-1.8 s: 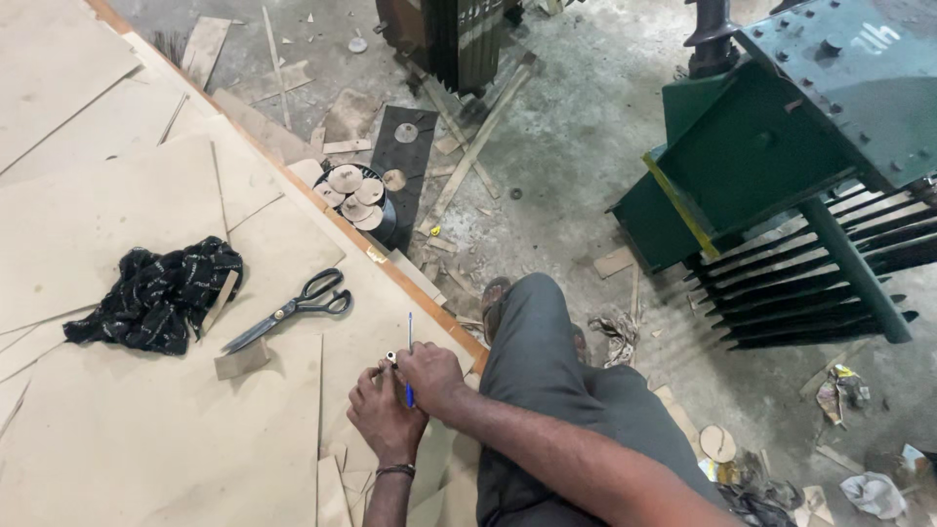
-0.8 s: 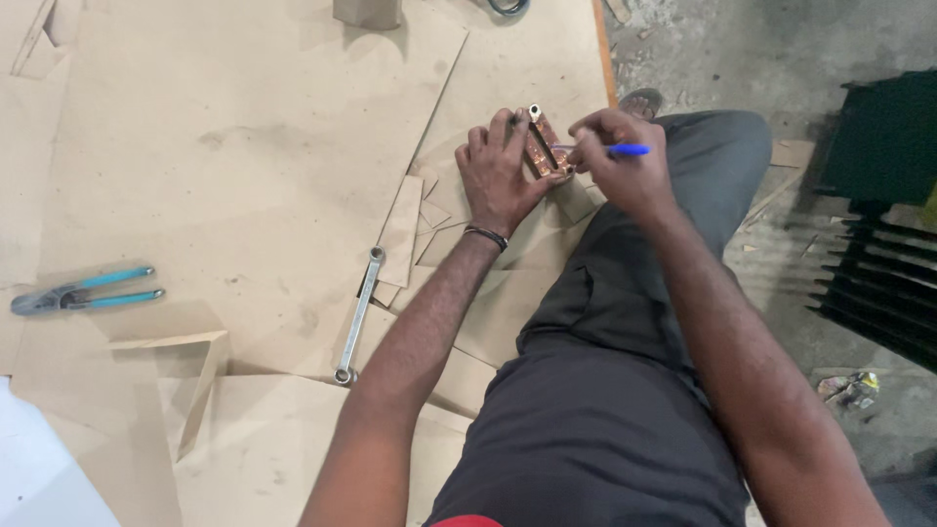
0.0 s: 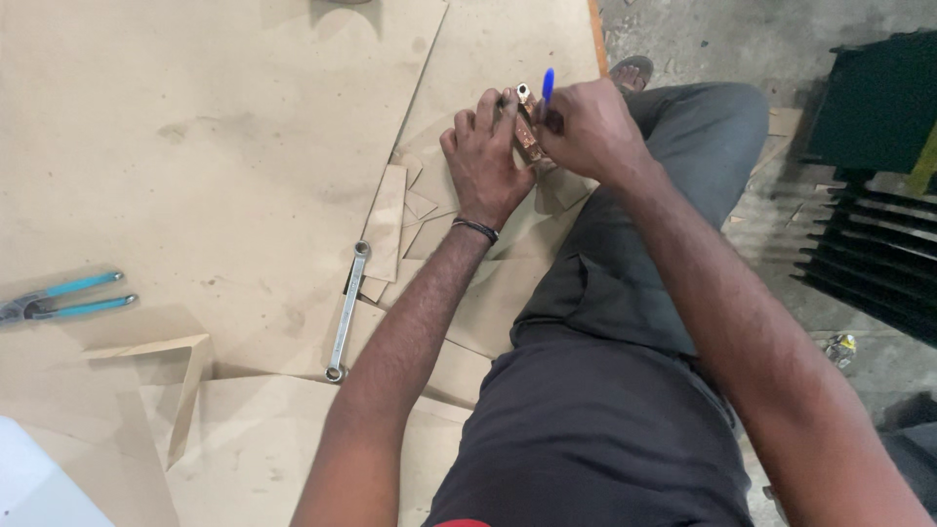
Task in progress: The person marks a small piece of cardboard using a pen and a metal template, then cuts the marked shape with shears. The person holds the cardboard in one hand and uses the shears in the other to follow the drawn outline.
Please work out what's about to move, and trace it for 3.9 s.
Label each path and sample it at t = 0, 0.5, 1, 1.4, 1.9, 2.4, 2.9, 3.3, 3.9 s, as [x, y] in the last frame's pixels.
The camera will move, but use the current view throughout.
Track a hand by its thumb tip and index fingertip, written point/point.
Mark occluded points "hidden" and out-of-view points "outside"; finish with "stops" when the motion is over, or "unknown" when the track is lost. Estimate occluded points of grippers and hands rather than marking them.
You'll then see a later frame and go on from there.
blue-capped ballpoint pen: [545, 100] [541, 80] [534, 123] [543, 157] [546, 147] [563, 126] [514, 122] [515, 136] [574, 152]
slotted copper-coloured metal template: [527, 132] [530, 132] [523, 127] [519, 131] [517, 133] [526, 130] [514, 130] [512, 126] [539, 155]
left hand: [546, 158]/[509, 92] [553, 155]/[509, 89] [514, 142]/[505, 86] [526, 162]/[500, 93] [529, 170]/[493, 96] [552, 168]/[500, 95] [512, 142]/[495, 84] [511, 157]/[499, 89] [555, 195]/[522, 110]
right hand: [517, 117]/[525, 106] [492, 78]/[493, 60] [502, 109]/[501, 92] [527, 151]/[519, 131] [527, 158]/[528, 147] [538, 142]/[544, 131] [494, 111]/[505, 109] [498, 122]/[491, 100] [551, 163]/[548, 151]

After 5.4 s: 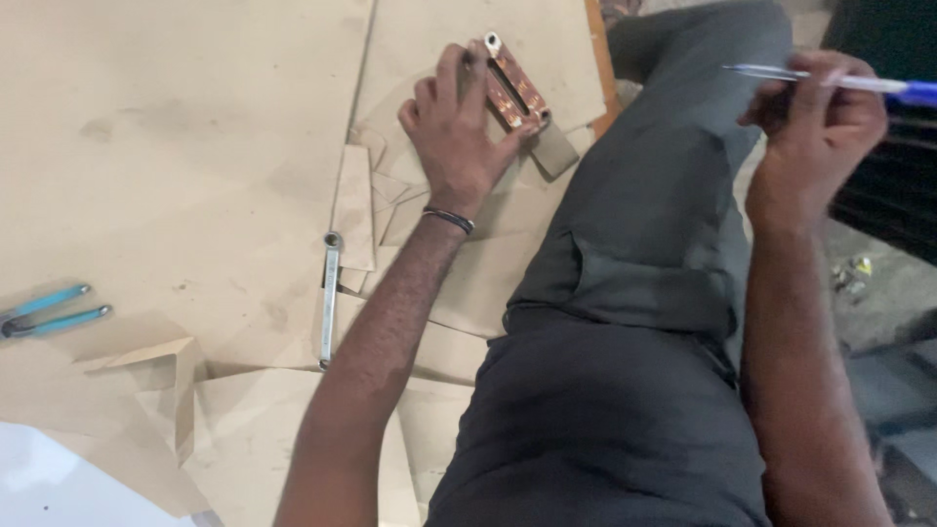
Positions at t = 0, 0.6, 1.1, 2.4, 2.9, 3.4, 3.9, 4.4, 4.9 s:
blue-capped ballpoint pen: [834, 81] [564, 105] [518, 136] [499, 43] [502, 69] [505, 94] [498, 128] [501, 138] [491, 91]
slotted copper-coloured metal template: [508, 86] [507, 75] [503, 73] [504, 87] [504, 89] [501, 94] [491, 73] [500, 79] [501, 83]
left hand: [536, 130]/[474, 43] [543, 119]/[473, 36] [513, 114]/[473, 41] [515, 125]/[477, 42] [528, 118]/[469, 46] [525, 126]/[468, 46] [508, 111]/[470, 42] [521, 114]/[472, 44] [521, 130]/[473, 45]
right hand: [811, 66]/[778, 72] [536, 105]/[532, 85] [520, 129]/[512, 100] [496, 77]/[503, 61] [470, 34]/[472, 18] [490, 81]/[469, 56] [492, 109]/[466, 73] [523, 131]/[505, 104] [512, 120]/[508, 95]

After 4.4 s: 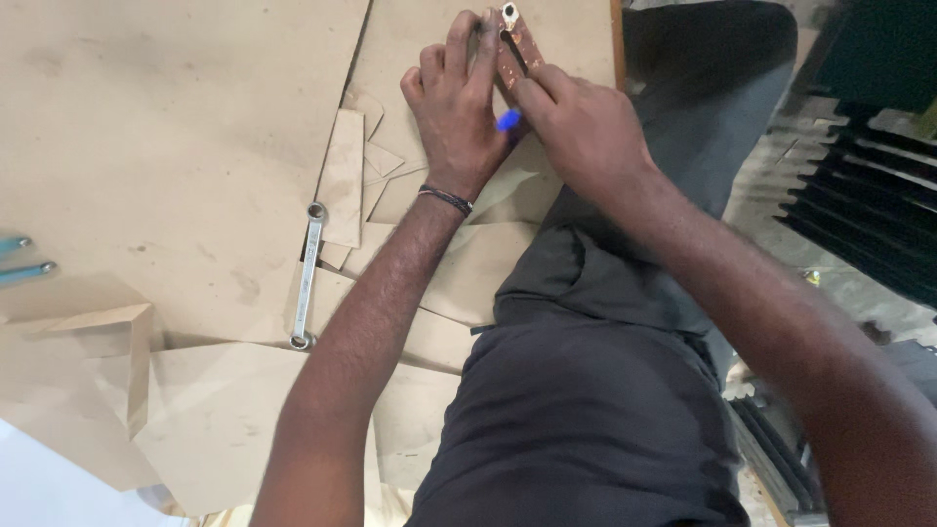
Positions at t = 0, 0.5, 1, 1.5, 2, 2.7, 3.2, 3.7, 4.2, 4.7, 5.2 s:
blue-capped ballpoint pen: [511, 117] [506, 64] [533, 20] [621, 49] [710, 79] [716, 64] [712, 51] [699, 57] [696, 51] [679, 60] [656, 55]
slotted copper-coloured metal template: [514, 53] [514, 56] [520, 69] [523, 63] [534, 70] [546, 74] [545, 74] [552, 82] [551, 77] [563, 97] [523, 91]
left hand: [530, 94]/[489, 9] [528, 111]/[490, 11] [534, 112]/[494, 14] [545, 109]/[492, 13] [554, 121]/[496, 22] [571, 120]/[506, 17] [574, 121]/[507, 16] [573, 125]/[510, 24] [540, 122]/[493, 36] [517, 104]/[573, 63] [496, 92]/[507, 58]
right hand: [534, 112]/[520, 80] [524, 99]/[523, 71] [520, 39]/[511, 32] [520, 15]/[523, 4] [698, 68]/[679, 66] [696, 52]/[675, 60] [691, 47]/[670, 35] [680, 60]/[669, 53] [682, 73]/[672, 64] [671, 93]/[680, 56] [658, 93]/[665, 69]

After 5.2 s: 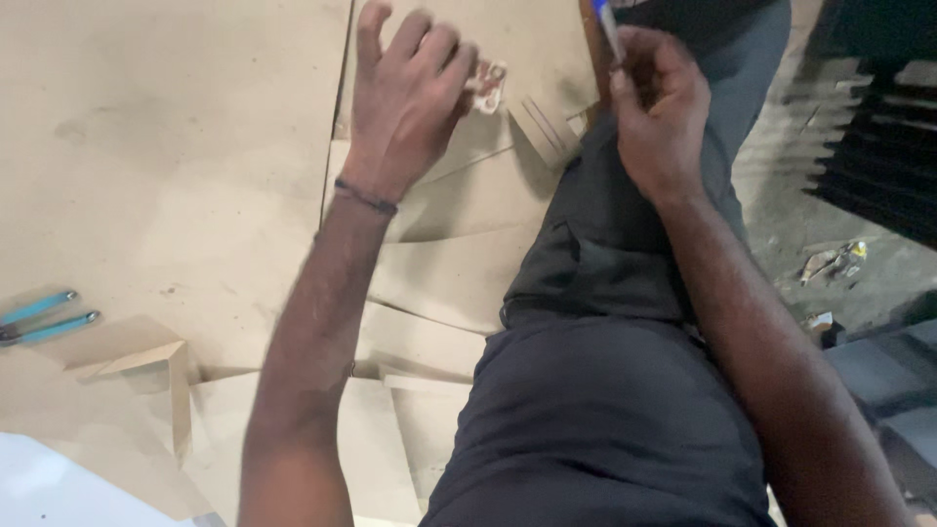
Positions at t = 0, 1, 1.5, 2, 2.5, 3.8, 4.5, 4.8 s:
blue-capped ballpoint pen: [611, 32] [409, 67] [401, 115] stops
slotted copper-coloured metal template: [471, 85] [422, 150] stops
long curved cardboard strip with slot outline: [545, 129] [551, 136] [541, 139] [486, 150] [505, 166] [487, 155] [542, 132] [639, 168]
left hand: [457, 92]/[461, 57] [389, 97]/[382, 84] [473, 154]/[452, 91] [469, 160]/[474, 110] [493, 198]/[476, 141] [490, 189]/[464, 148] outside outside
right hand: [618, 70]/[620, 45] [580, 137]/[580, 117] [559, 127]/[551, 117] [530, 222]/[521, 134] [565, 193]/[544, 134] [525, 164]/[499, 130] [539, 176]/[541, 120] [685, 174]/[649, 149]

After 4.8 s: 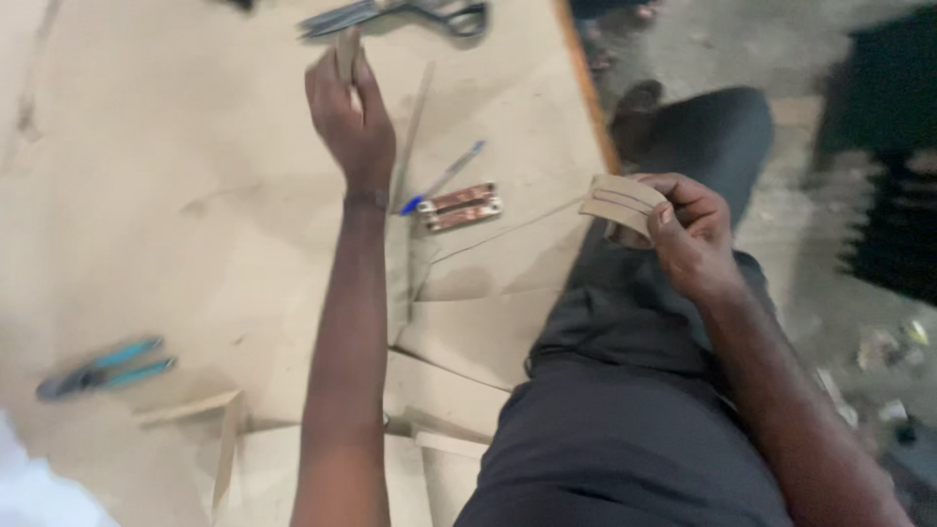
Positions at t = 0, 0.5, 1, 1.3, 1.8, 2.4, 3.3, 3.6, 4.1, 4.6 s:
long curved cardboard strip with slot outline: [624, 203] [675, 241] [660, 242] [672, 250] [691, 273] [624, 248] [685, 287] [688, 310] [680, 383] [689, 416]
short curved cardboard strip: [347, 56] [628, 219] hidden hidden hidden hidden [699, 269] [694, 286] [663, 338] [671, 376]
left hand: [360, 61]/[351, 30] [630, 251]/[644, 201] [679, 254]/[684, 213] [694, 266]/[696, 232] [712, 288]/[719, 241] [630, 242]/[624, 201] [672, 279]/[667, 226] [676, 302]/[670, 241] [617, 322]/[620, 262] [610, 342]/[626, 278]
right hand: [657, 204]/[629, 189] [705, 263]/[695, 245] [665, 277]/[656, 267] [680, 275]/[676, 264] [694, 297]/[712, 254] [639, 269]/[656, 243] [699, 308]/[717, 262] [684, 343]/[734, 278] [707, 392]/[741, 347] [801, 441]/[828, 366]

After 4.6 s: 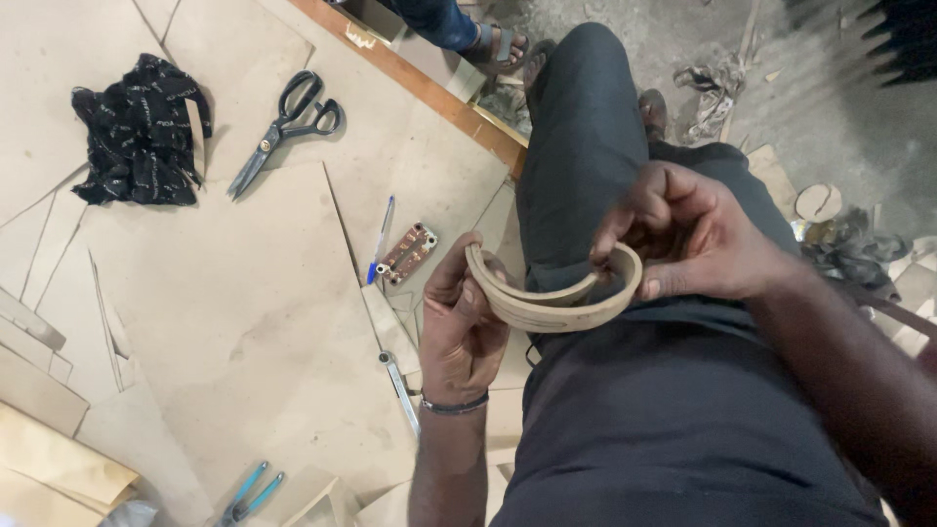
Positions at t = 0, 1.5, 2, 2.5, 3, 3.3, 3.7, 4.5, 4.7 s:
long curved cardboard strip with slot outline: [559, 316] [560, 312] [551, 307] [559, 297] [565, 274] [572, 275] [576, 276] [577, 275] [604, 270]
short curved cardboard strip: [530, 293] [530, 296] [535, 296] [545, 283] [557, 263] [564, 264] [571, 264] [572, 266] [600, 265]
left hand: [475, 290]/[474, 237] [485, 287]/[480, 242] [498, 294]/[478, 252] [509, 291]/[484, 243] [532, 280]/[511, 238] [543, 278]/[522, 238] [550, 278]/[534, 236] [559, 280]/[537, 219] [604, 285]/[591, 264]
right hand: [645, 292]/[644, 221] [596, 330]/[596, 298] [598, 314]/[592, 276] [602, 301]/[594, 267] [600, 281]/[593, 251] [613, 278]/[606, 250] [621, 275]/[614, 256] stops

